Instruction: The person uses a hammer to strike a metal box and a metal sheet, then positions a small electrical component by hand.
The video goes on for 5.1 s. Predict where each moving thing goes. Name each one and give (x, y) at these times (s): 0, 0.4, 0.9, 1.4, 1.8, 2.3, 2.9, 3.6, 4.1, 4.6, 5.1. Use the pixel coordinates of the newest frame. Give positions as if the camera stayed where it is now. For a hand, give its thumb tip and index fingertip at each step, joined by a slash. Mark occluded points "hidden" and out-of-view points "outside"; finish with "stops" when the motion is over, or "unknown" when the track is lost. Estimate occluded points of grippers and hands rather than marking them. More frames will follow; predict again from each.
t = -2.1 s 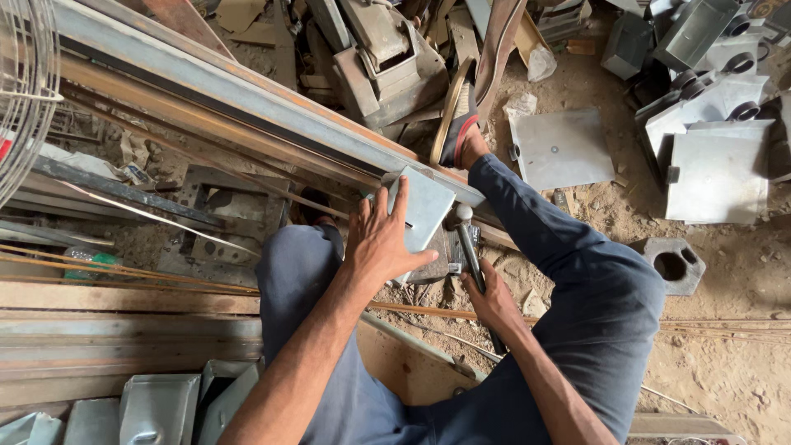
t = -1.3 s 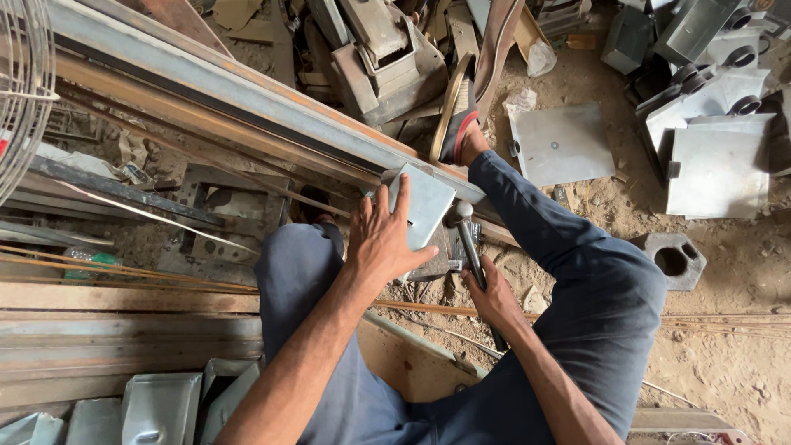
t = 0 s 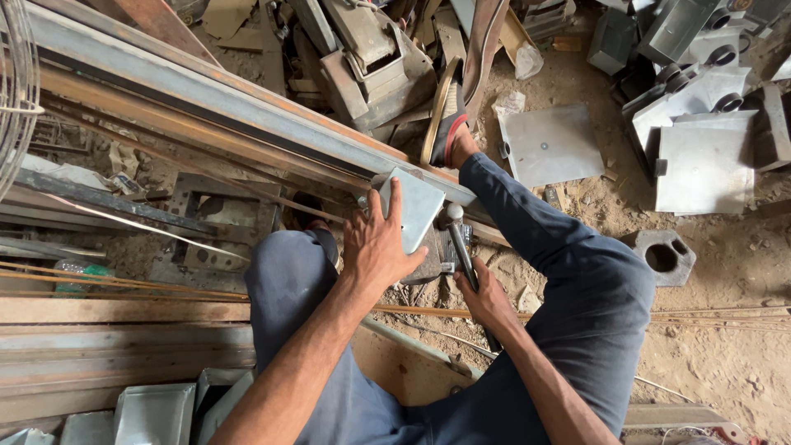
galvanized sheet-metal box: (410, 208) (410, 209) (408, 191) (373, 189) (378, 190) (380, 187) (387, 189) (396, 192) stops
left hand: (424, 252)/(393, 177) (423, 253)/(392, 177) (418, 235)/(371, 150) (380, 193)/(365, 161) (401, 215)/(348, 152) (409, 216)/(348, 156) (419, 227)/(350, 152) (424, 237)/(364, 155) (423, 237)/(362, 154) (421, 239)/(362, 151) (426, 233)/(366, 149)

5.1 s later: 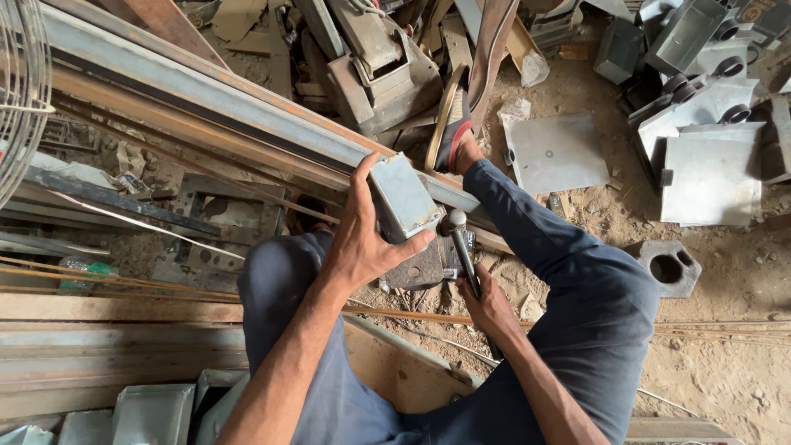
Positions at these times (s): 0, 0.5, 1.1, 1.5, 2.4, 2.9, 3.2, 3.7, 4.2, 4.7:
left hand: (430, 237)/(373, 153) (433, 236)/(380, 154) (421, 226)/(370, 151) stops

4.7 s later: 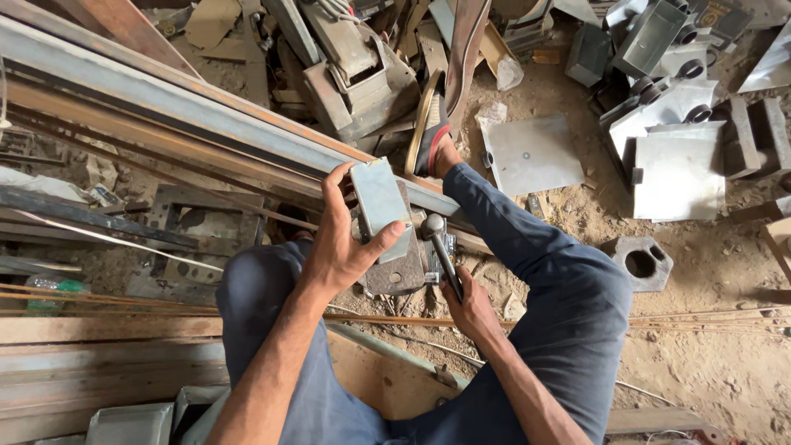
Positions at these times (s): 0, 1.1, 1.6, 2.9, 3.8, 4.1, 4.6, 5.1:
ball-peen hammer: (447, 265) (447, 262) (446, 262) (508, 219) (452, 212) (434, 223) (429, 226) (458, 217)
left hand: (398, 229)/(354, 164) (394, 228)/(351, 161) (395, 230)/(349, 160) (414, 239)/(384, 155) (415, 239)/(362, 146) (416, 240)/(364, 147) (412, 241)/(358, 150) (416, 249)/(370, 157)
right hand: (444, 286)/(449, 283) (443, 281)/(446, 281) (443, 280)/(447, 281) (505, 261)/(522, 212) (466, 267)/(466, 205) (452, 277)/(446, 212) (438, 281)/(443, 220) (470, 274)/(472, 209)

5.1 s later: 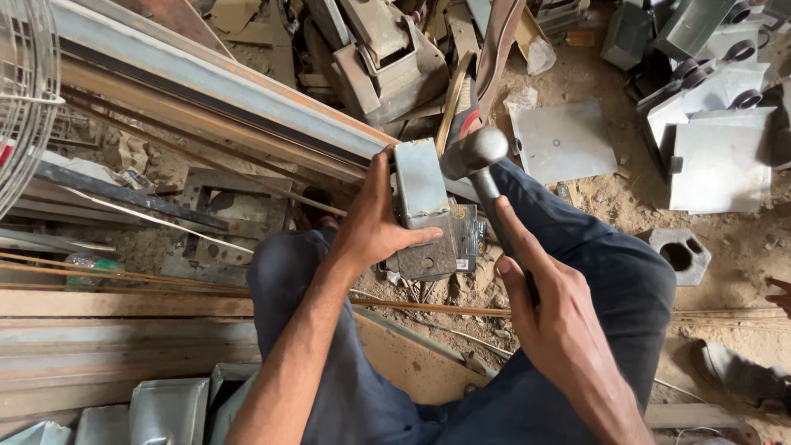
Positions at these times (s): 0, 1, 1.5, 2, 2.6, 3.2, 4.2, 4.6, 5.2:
ball-peen hammer: (492, 204) (475, 175) (457, 225) (454, 210) (445, 206) stops
left hand: (444, 237)/(401, 144) (443, 236)/(399, 146) (440, 234)/(386, 144) (437, 236)/(383, 147) (444, 234)/(400, 146) (443, 232)/(401, 143) (441, 231)/(396, 142) stops
right hand: (503, 262)/(507, 196) (486, 231)/(485, 168) (481, 276)/(469, 210) (479, 267)/(470, 206) (455, 266)/(455, 194) (440, 265)/(456, 197) (441, 268)/(458, 200) stops

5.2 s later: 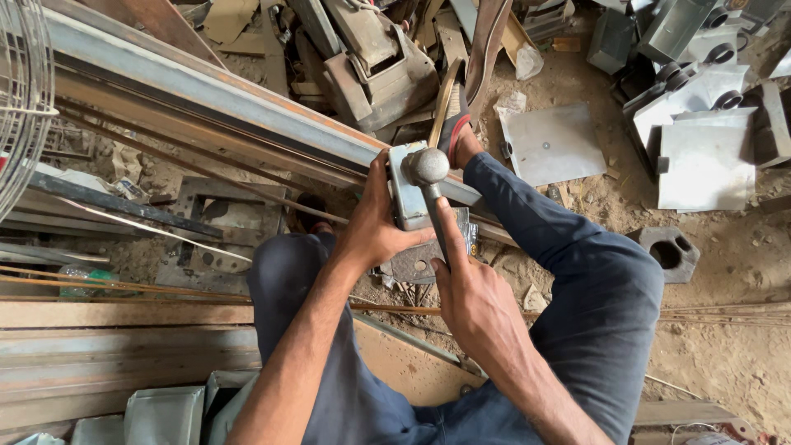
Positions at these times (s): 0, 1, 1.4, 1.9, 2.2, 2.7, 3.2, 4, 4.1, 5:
ball-peen hammer: (436, 209) (437, 210) (438, 209) (438, 210) (439, 209) (437, 210) (436, 210) (456, 207) (453, 207) (452, 201)
left hand: (436, 232)/(385, 143) (435, 235)/(385, 145) (436, 234)/(387, 145) (435, 234)/(387, 145) (435, 233)/(384, 145) (435, 233)/(389, 145) (437, 236)/(387, 146) (441, 233)/(396, 147) stops
right hand: (437, 269)/(454, 199) (438, 268)/(456, 201) (438, 268)/(455, 201) (438, 266)/(456, 200) (438, 267)/(458, 202) (437, 269)/(456, 201) (438, 268)/(454, 196) (463, 256)/(462, 191) stops

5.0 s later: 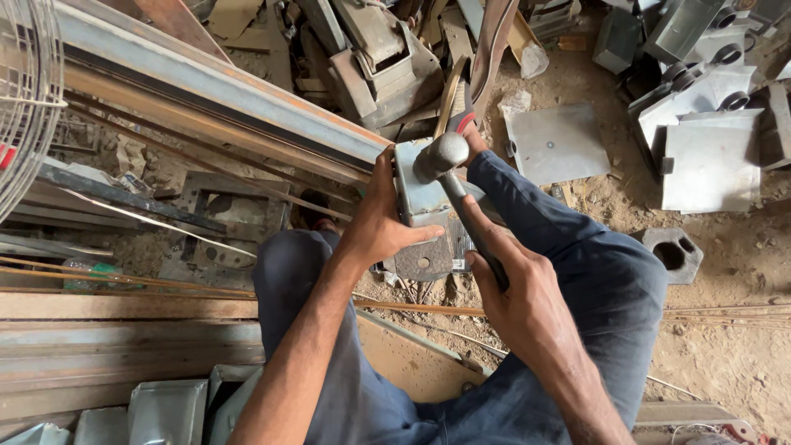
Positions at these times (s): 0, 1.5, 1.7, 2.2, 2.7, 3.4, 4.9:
ball-peen hammer: (460, 201) (460, 216) (461, 216) (486, 214) (485, 229) (481, 219) (475, 208)
right hand: (468, 256)/(467, 192) (463, 273)/(469, 212) (462, 272)/(469, 208) (488, 272)/(497, 211) (493, 285)/(496, 228) (488, 276)/(493, 219) (487, 270)/(488, 203)

